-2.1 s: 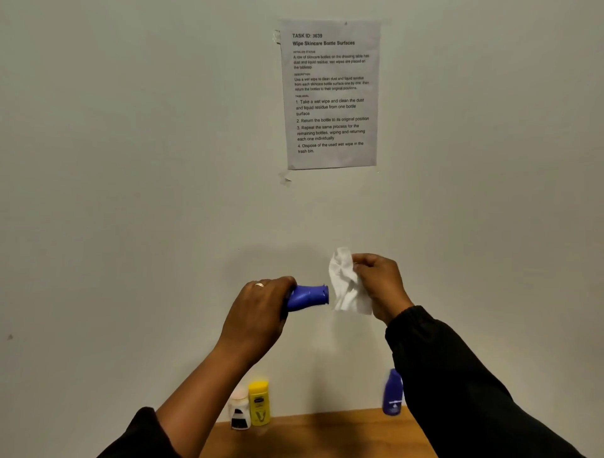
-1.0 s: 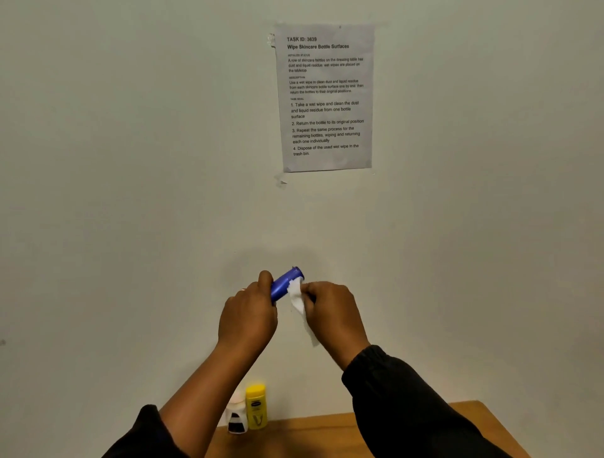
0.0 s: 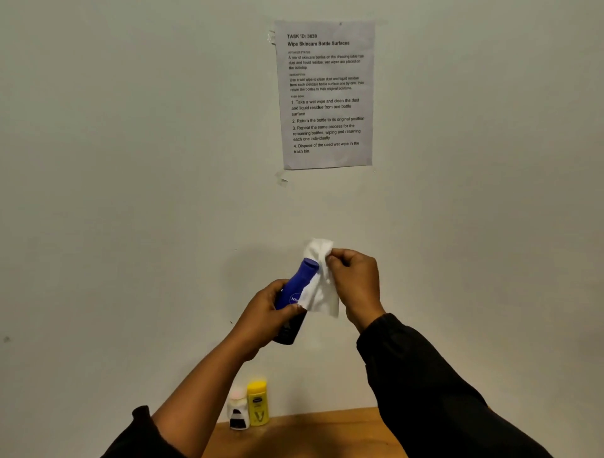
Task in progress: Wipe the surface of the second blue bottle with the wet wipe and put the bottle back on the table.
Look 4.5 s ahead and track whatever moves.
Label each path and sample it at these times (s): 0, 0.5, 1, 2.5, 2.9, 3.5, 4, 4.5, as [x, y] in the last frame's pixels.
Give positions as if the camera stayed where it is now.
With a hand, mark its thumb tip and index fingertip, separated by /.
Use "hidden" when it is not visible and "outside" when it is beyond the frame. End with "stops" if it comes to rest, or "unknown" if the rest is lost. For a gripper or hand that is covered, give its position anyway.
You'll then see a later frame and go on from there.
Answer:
blue lotion bottle: [293, 300] [292, 283] [290, 281] [284, 297] [292, 289] [298, 279] [277, 298] [293, 295]
white wet wipe: [320, 278] [308, 263] [319, 275] [313, 277] [309, 286] [314, 286] [322, 290] [310, 289]
left hand: [304, 303]/[299, 285] [300, 289]/[294, 266] [301, 292]/[292, 274] [278, 278]/[307, 282] [295, 276]/[297, 269] [308, 287]/[285, 257] [278, 280]/[293, 283] [299, 277]/[300, 277]
right hand: [332, 257]/[321, 254] [305, 246]/[307, 248] [328, 248]/[323, 252] [318, 256]/[309, 264] [309, 255]/[298, 268] [321, 261]/[311, 260] [338, 275]/[327, 279] [313, 264]/[299, 271]

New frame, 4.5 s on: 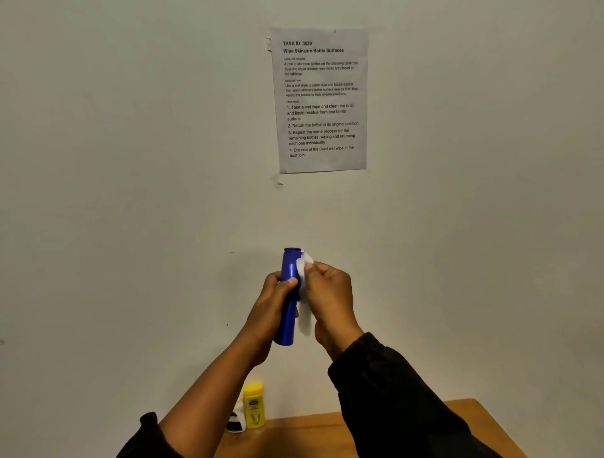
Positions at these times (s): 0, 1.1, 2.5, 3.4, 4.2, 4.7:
blue lotion bottle: [288, 297] [306, 278] [268, 282] [312, 327] [395, 377] [411, 392]
white wet wipe: [304, 291] [316, 291] [320, 294] [368, 301] [417, 415] [428, 423]
left hand: [293, 279]/[295, 278] [312, 296]/[301, 267] [282, 291]/[294, 279] [311, 340]/[310, 319] [398, 381]/[386, 366] [391, 391]/[376, 384]
right hand: [307, 265]/[293, 273] [324, 275]/[317, 272] [326, 276]/[317, 273] [379, 279]/[374, 276] [399, 387]/[397, 375] [416, 399]/[413, 389]

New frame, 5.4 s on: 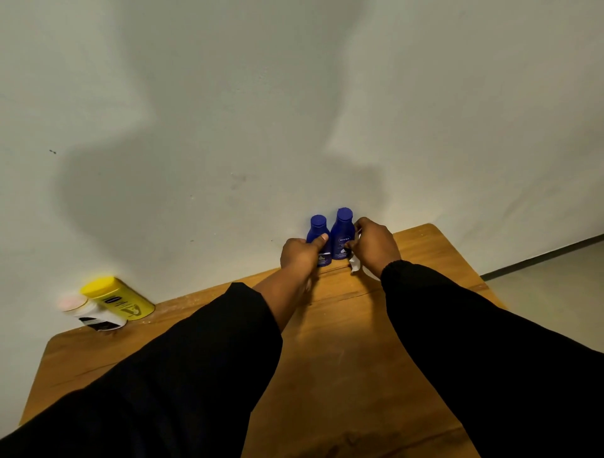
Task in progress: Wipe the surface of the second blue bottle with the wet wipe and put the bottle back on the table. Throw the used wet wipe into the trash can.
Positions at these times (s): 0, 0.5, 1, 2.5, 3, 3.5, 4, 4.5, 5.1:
blue lotion bottle: [343, 234] [345, 233] [343, 232] hidden hidden hidden hidden outside hidden
white wet wipe: [355, 263] [355, 267] [351, 262] [323, 252] [72, 205] outside outside outside outside
left hand: [323, 234]/[319, 247] [326, 234]/[313, 246] [326, 234]/[313, 246] [304, 236]/[309, 262] [8, 184]/[53, 192] unknown
right hand: [348, 239]/[354, 231] [341, 247]/[352, 228] [339, 238]/[348, 226] [323, 206]/[313, 210] [66, 189]/[52, 160] outside unknown

